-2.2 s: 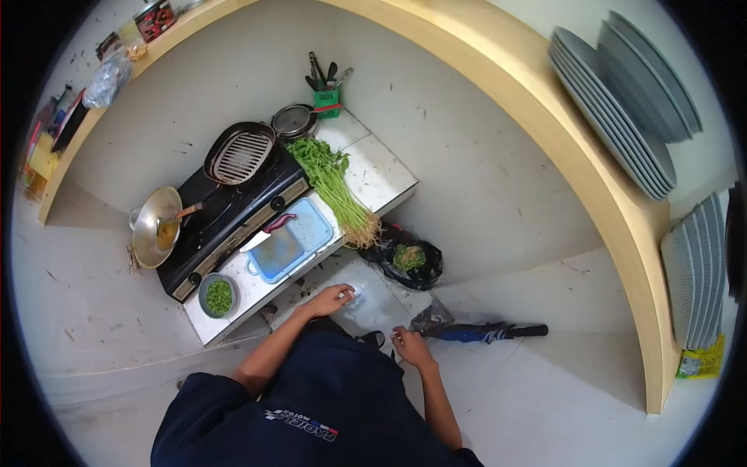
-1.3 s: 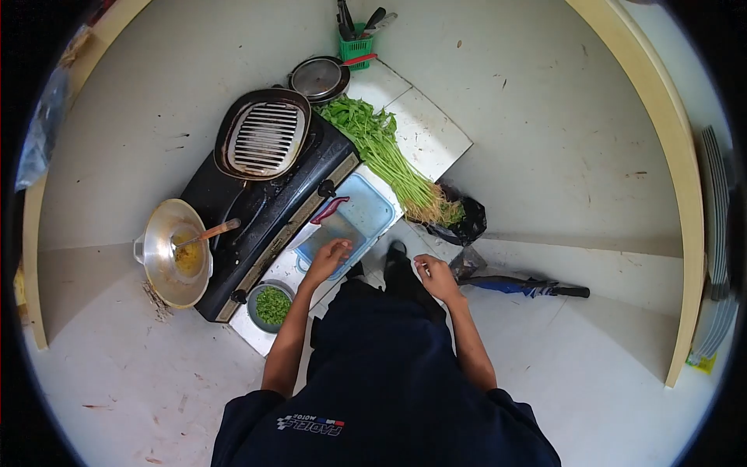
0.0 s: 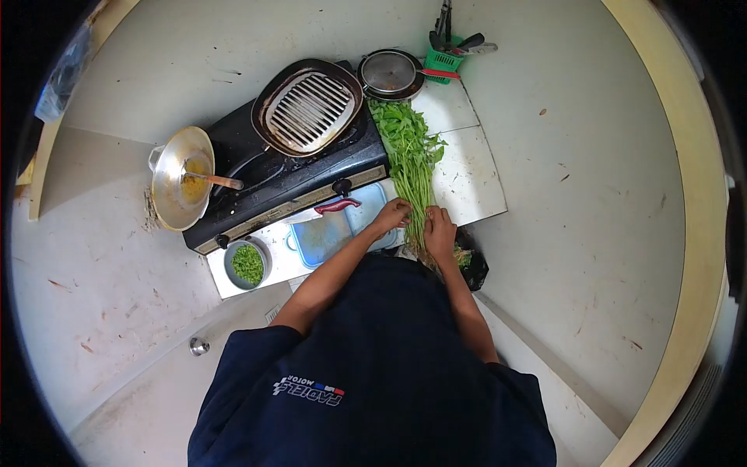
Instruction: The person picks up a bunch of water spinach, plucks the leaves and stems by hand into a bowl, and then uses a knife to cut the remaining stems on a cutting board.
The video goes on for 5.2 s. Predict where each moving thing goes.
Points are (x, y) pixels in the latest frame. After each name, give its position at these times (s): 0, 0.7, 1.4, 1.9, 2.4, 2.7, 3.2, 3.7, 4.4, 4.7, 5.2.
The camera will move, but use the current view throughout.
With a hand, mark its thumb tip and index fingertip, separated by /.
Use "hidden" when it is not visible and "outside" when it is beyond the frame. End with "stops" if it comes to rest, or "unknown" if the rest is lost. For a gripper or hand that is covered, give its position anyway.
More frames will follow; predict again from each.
left hand: (411, 206)/(411, 206) (410, 206)/(410, 207) (407, 207)/(410, 196) (412, 210)/(411, 200) (405, 210)/(407, 201) (403, 208)/(404, 201) (384, 189)/(384, 180) (396, 196)/(395, 184) (421, 208)/(417, 198) (417, 205)/(414, 198) (415, 193)/(423, 189)
right hand: (427, 221)/(429, 211) (423, 221)/(427, 213) (422, 218)/(425, 211) (420, 219)/(423, 212) (424, 214)/(426, 207) (420, 219)/(422, 210) (427, 218)/(427, 211) (428, 216)/(427, 213) (436, 220)/(434, 213) (440, 215)/(440, 206) (458, 208)/(462, 197)

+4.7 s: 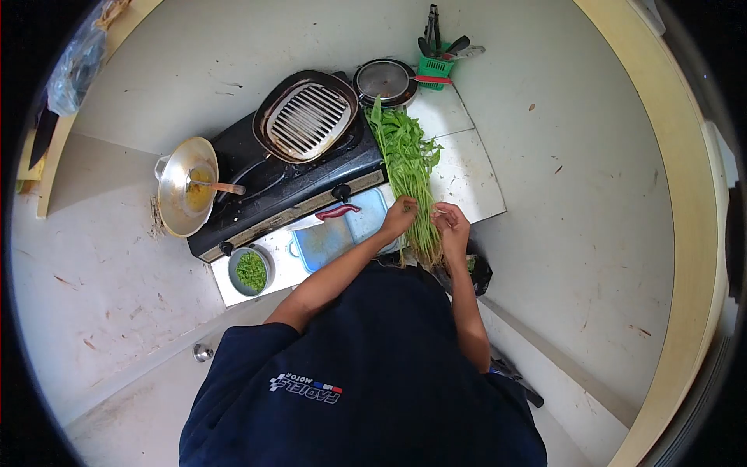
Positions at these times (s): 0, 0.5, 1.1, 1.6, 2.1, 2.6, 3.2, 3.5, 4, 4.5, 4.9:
long water spinach stalk with root: hidden hidden (414, 179) (415, 181) (355, 217) (270, 267) (236, 276) (244, 273) (249, 270) (241, 264) (258, 261)
leafy water spinach stalk: hidden (447, 184) (427, 198) (423, 187) (350, 190) (269, 259) (237, 272) (244, 269) (246, 265) (239, 260) (258, 258)
left hand: (415, 208)/(413, 202) (411, 193)/(418, 189) (420, 197)/(428, 188) (426, 204)/(424, 181) (346, 203)/(332, 183) (235, 258)/(211, 253) (205, 278)/(193, 278) (215, 272)/(206, 268) (225, 279)/(214, 271) (253, 256)/(254, 250) (293, 242)/(290, 229)
right hand: (437, 215)/(437, 206) (451, 202)/(454, 192) (416, 230)/(415, 218) (425, 245)/(420, 241) (408, 243)/(407, 240) (341, 255)/(342, 250) (288, 250)/(288, 247) (289, 246)/(287, 242) (295, 249)/(290, 239) (328, 244)/(324, 231) (353, 219)/(357, 203)

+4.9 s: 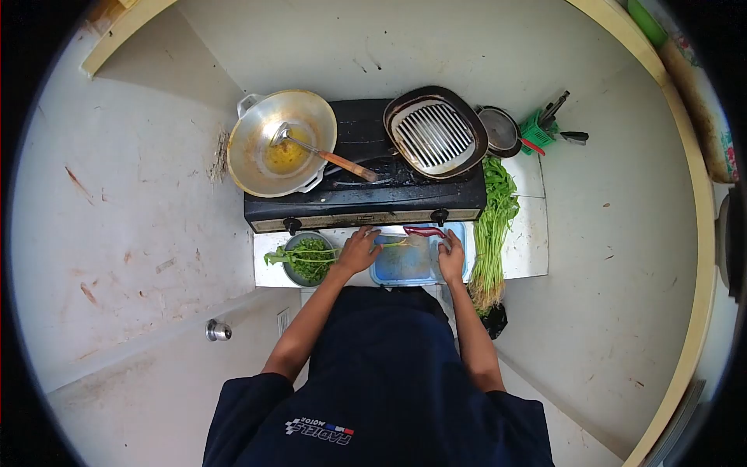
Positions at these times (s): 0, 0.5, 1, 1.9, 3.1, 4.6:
long water spinach stalk with root: (335, 253) (334, 254) (330, 256) (319, 260) (333, 259) (333, 259)
leafy water spinach stalk: (331, 250) (334, 249) (326, 251) (321, 252) (296, 241) (378, 230)
left hand: (380, 247)/(378, 232) (381, 256)/(374, 238) (356, 256)/(356, 250) (308, 274)/(308, 258) (285, 252)/(297, 240) (390, 252)/(390, 224)
right hand: (441, 244)/(448, 230) (427, 243)/(431, 228) (413, 253)/(410, 241) (345, 255)/(341, 249) (314, 269)/(312, 260) (403, 260)/(404, 254)

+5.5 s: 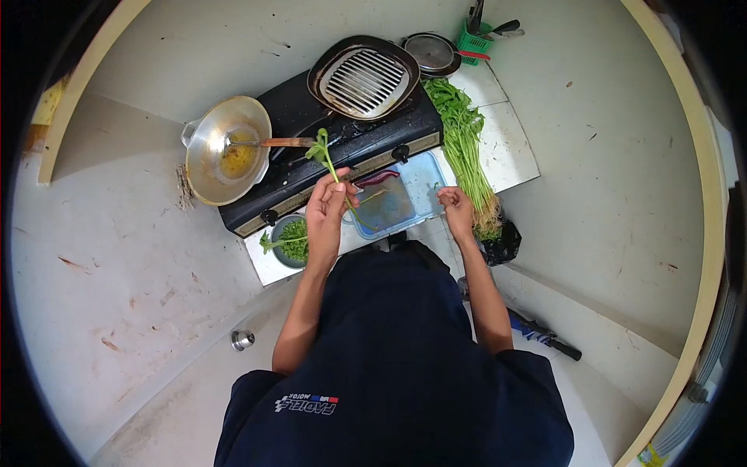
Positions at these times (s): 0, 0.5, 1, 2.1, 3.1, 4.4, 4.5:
leafy water spinach stalk: (338, 182) (362, 197) (371, 199) (391, 195) (371, 199) (402, 184) (400, 187)
narrow water spinach leaf: (435, 188) (433, 158) (432, 169) (432, 169) hidden hidden hidden
small water spinach leaf: hidden hidden (388, 184) (407, 183) (427, 169) hidden hidden
left hand: (342, 187)/(346, 170) (361, 199)/(358, 186) (367, 199)/(370, 194) (386, 196)/(388, 191) (368, 197)/(365, 188) (398, 189)/(403, 183) (396, 190)/(400, 183)
right hand: (440, 194)/(440, 192) (437, 167)/(435, 166) (431, 184)/(434, 181) (413, 207)/(411, 202) (437, 182)/(432, 169) (411, 188)/(409, 181) (412, 192)/(409, 184)

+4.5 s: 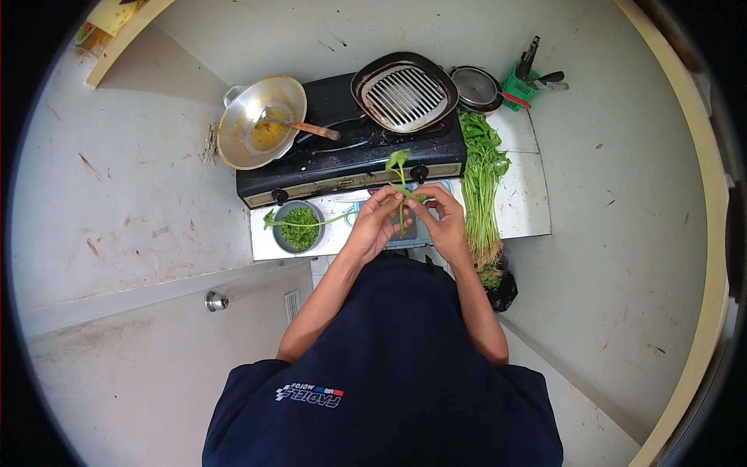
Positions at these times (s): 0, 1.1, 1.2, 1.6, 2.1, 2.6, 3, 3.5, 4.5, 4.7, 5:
leafy water spinach stalk: (403, 196) (367, 217) (370, 218) (373, 213) (382, 211) (412, 205) (396, 208) (407, 216) (377, 221) stops
small water spinach leaf: (420, 197) (442, 216) (443, 219) (442, 195) (442, 197) hidden hidden hidden hidden hidden hidden
pointed water spinach leaf: hidden hidden hidden hidden hidden hidden hidden (391, 211) (441, 200) stops
left hand: (398, 198)/(404, 193) (359, 206)/(365, 204) (362, 208)/(369, 206) (367, 207)/(374, 202) (376, 202)/(382, 200) (410, 215)/(413, 209) (411, 213)/(412, 209) (399, 213)/(405, 206) (369, 205)/(376, 202) stops
right hand: (412, 204)/(412, 195) (441, 227)/(440, 226) (446, 225)/(445, 224) (449, 198)/(448, 196) (451, 215)/(452, 212) (423, 195)/(423, 188) (417, 210)/(419, 199) (412, 213)/(412, 206) (455, 212)/(456, 208) (464, 218)/(465, 214) (460, 204)/(459, 201)

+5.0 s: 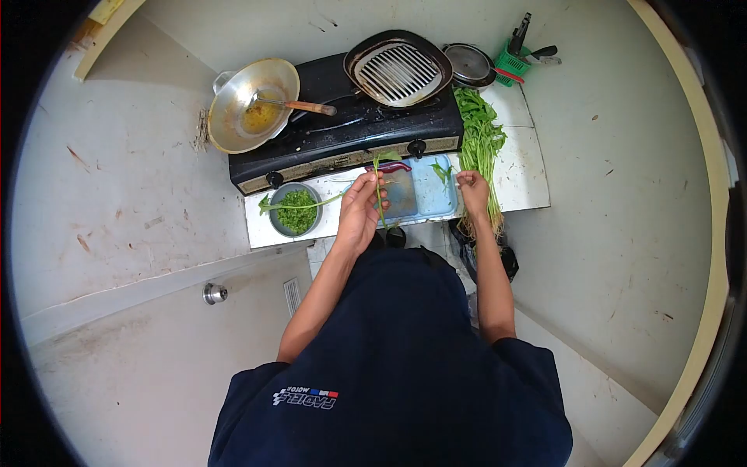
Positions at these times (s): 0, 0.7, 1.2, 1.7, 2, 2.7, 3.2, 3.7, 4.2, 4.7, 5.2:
leafy water spinach stalk: (379, 193) (370, 191) (402, 188) (408, 187) (393, 180) (402, 199) (381, 198) (378, 198) (376, 191) (393, 178) (401, 180)
broad water spinach leaf: hidden hidden hidden (416, 169) (417, 165) (428, 170) (449, 199) (441, 168) (441, 170) hidden hidden
left hand: (371, 178)/(380, 175) (363, 176)/(369, 174) (400, 179)/(407, 179) (408, 191)/(410, 188) (394, 181)/(395, 180) (399, 179)/(403, 177) (378, 178)/(381, 177) (372, 179)/(376, 177) (370, 173)/(376, 170) (394, 165)/(398, 164) (401, 170)/(406, 167)
right hand: (459, 177)/(459, 174) (442, 192)/(447, 186) (420, 170)/(414, 170) (414, 177)/(413, 173) (403, 182)/(405, 167) (412, 187)/(417, 172) (445, 204)/(452, 180) (446, 170)/(449, 150) (443, 188)/(451, 171) (409, 163)/(402, 159) (412, 159)/(407, 157)

